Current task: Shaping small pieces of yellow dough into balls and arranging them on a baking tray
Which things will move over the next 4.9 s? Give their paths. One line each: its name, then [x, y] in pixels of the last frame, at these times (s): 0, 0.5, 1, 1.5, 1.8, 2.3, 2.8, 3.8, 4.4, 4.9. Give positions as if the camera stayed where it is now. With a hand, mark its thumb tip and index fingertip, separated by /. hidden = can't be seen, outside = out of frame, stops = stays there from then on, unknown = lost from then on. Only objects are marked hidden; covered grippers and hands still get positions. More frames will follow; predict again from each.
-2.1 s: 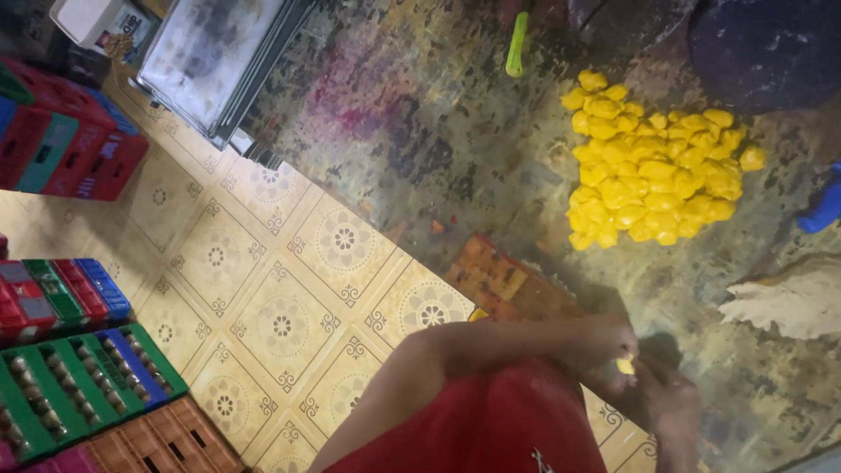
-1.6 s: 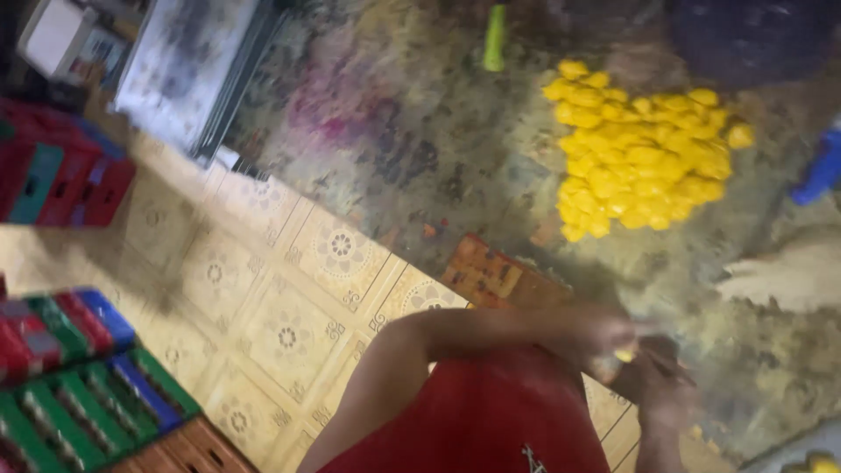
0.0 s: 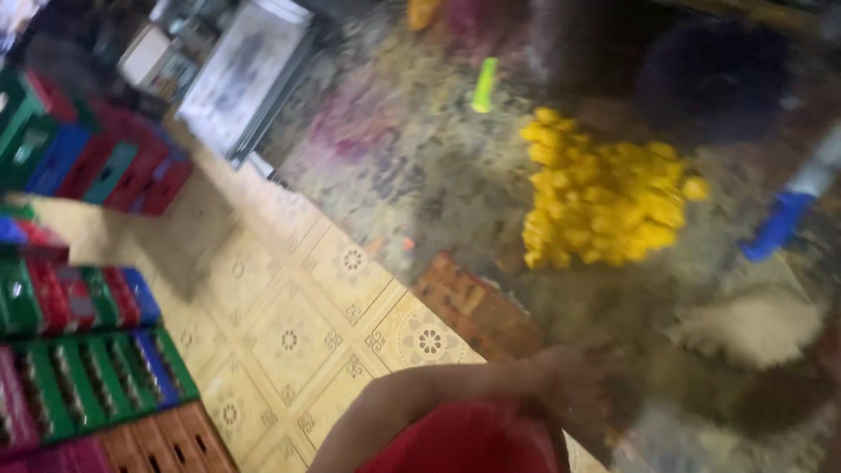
left hand: [599, 425]/[609, 410] [599, 433]/[618, 406] outside/[821, 466] outside outside/[816, 419] outside outside outside outside outside

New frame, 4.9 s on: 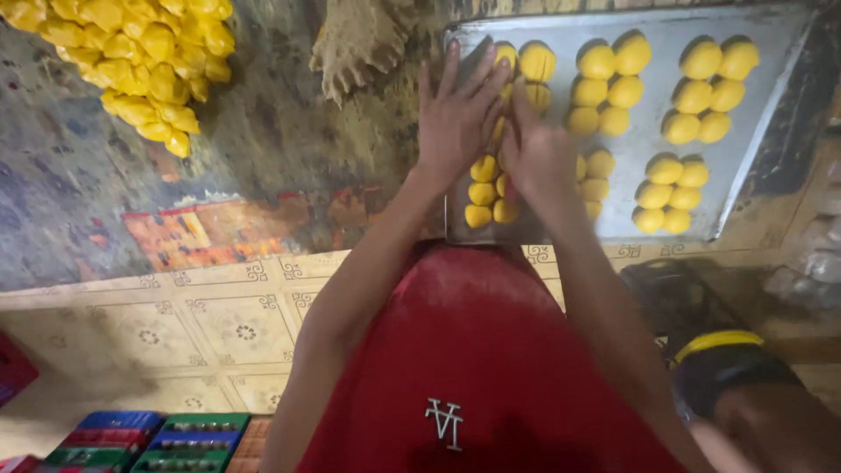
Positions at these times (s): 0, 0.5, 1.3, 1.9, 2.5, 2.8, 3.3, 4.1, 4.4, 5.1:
small red-handled knife: [510, 181] [508, 202] [519, 246] [526, 278] [511, 278] [513, 266] [508, 287] [508, 276] [497, 268] [481, 283]
left hand: [500, 111]/[503, 73] [492, 128]/[497, 84] [462, 112]/[465, 81] [483, 205]/[491, 182] [494, 233]/[498, 201] [502, 218]/[508, 185] [500, 225]/[504, 195] [490, 210]/[499, 184] [489, 217]/[492, 193] [477, 228]/[479, 201]
right hand: [508, 136]/[517, 92] [503, 153]/[509, 110] [470, 146]/[471, 102] [521, 261]/[519, 279] [504, 277]/[510, 248] [502, 243]/[509, 207] [493, 292]/[501, 277] [493, 239]/[497, 213] [487, 243]/[493, 214] [474, 250]/[479, 214]

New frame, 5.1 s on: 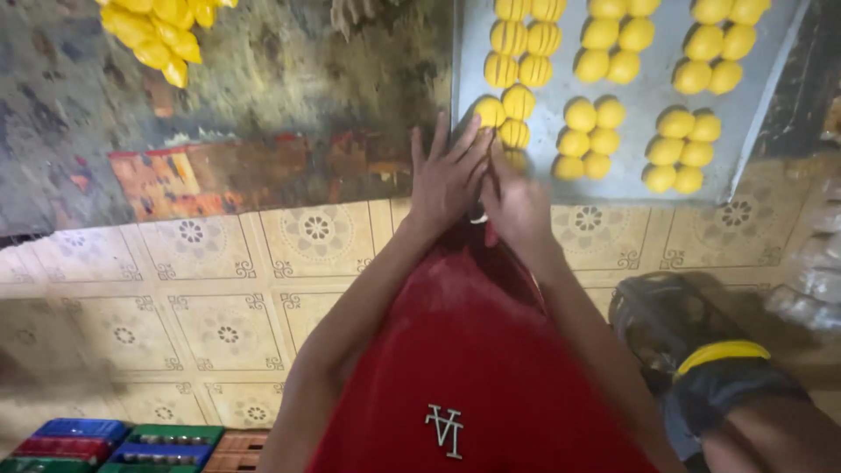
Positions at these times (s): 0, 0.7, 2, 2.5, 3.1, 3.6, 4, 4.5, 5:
small red-handled knife: [491, 217] hidden [685, 36] [670, 75] [662, 64] [655, 56] [668, 70] [632, 84] [618, 99]
left hand: [490, 154]/[494, 122] [481, 156]/[486, 126] [650, 33]/outside [677, 25]/outside [653, 34]/outside [645, 14]/outside [636, 25]/outside [627, 25]/outside [622, 18]/outside
right hand: [486, 181]/[492, 142] [478, 191]/[486, 154] [678, 46]/[700, 2] [671, 68]/[684, 14] [663, 52]/[676, 4] [655, 47]/outside [659, 72]/[675, 20] [629, 92]/[631, 43] [618, 51]/[631, 1]

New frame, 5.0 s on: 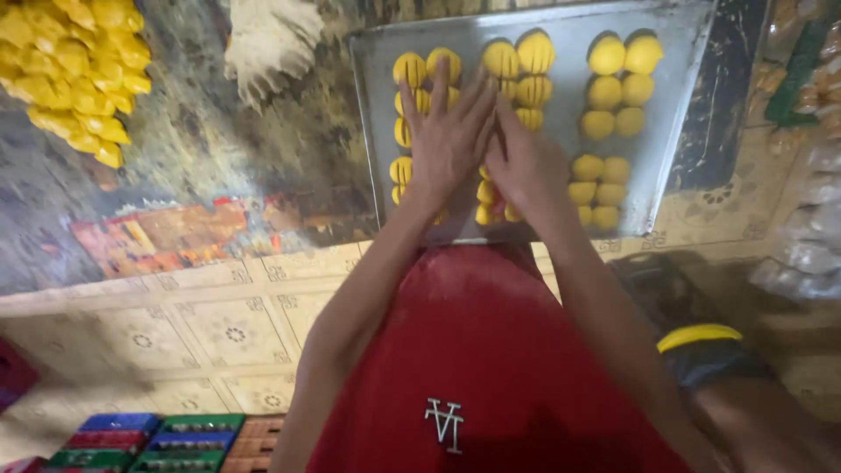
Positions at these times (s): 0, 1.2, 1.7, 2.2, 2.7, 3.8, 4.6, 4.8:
small red-handled knife: [497, 184] [537, 215] [536, 272] [522, 255] [521, 244] [505, 237] [491, 265] [492, 263]
left hand: [493, 108]/[494, 77] [531, 199]/[538, 172] [525, 217]/[531, 190] [520, 217]/[525, 194] [517, 210]/[521, 188] [500, 211]/[503, 183] [490, 207]/[492, 184] [490, 226]/[494, 201]
right hand: [491, 142]/[498, 94] [531, 223]/[538, 186] [529, 280]/[531, 246] [517, 259]/[519, 223] [517, 248]/[526, 214] [502, 233]/[510, 199] [489, 254]/[495, 214] [493, 267]/[496, 230]

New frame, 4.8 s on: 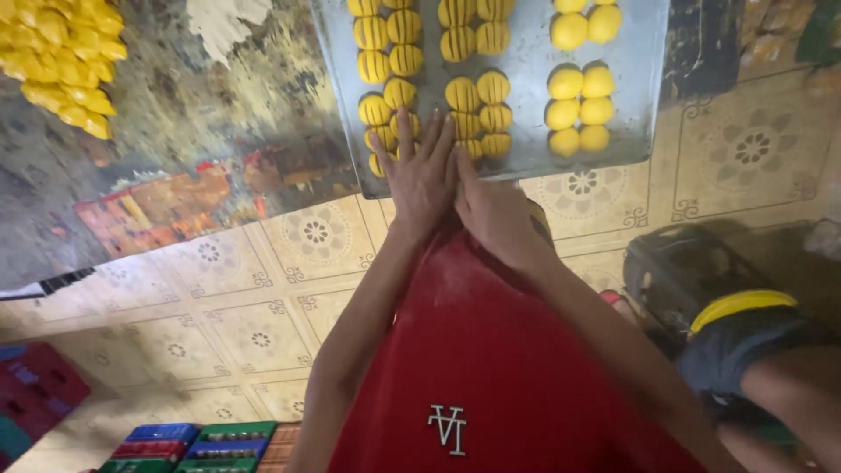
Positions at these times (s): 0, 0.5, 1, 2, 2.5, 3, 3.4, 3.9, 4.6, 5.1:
small red-handled knife: [460, 191] [613, 81] outside [645, 56] [619, 24] [597, 32] [610, 52] [587, 56] [578, 66] [631, 122]
left hand: [453, 149]/[453, 119] [543, 68]/[547, 22] outside outside outside outside outside outside [565, 14]/outside [617, 108]/[623, 67]
right hand: [460, 194]/[461, 154] [600, 89]/[621, 57] [626, 25]/outside [634, 47]/[633, 3] [612, 25]/outside [590, 19]/outside [598, 29]/outside [583, 50]/[583, 2] [576, 76]/[579, 28] [624, 136]/[631, 93]

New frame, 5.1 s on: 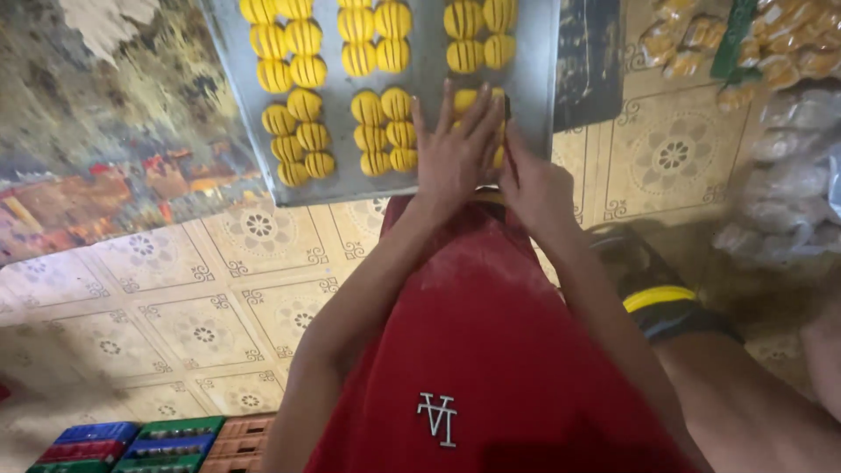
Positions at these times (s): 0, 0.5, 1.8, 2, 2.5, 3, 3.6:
small red-handled knife: [509, 155] [518, 214] [499, 237] [474, 168] [485, 227] [469, 194] [466, 198]
left hand: [498, 140]/[499, 104] [493, 159]/[496, 126] [482, 164]/[483, 136] [468, 148]/[468, 120] [469, 161]/[466, 134] [466, 165]/[465, 137] [459, 153]/[459, 130]
right hand: [502, 168]/[509, 128] [510, 214]/[510, 177] [495, 244]/[495, 203] [478, 175]/[478, 134] [480, 230]/[479, 188] [469, 207]/[471, 167] [467, 195]/[471, 154]

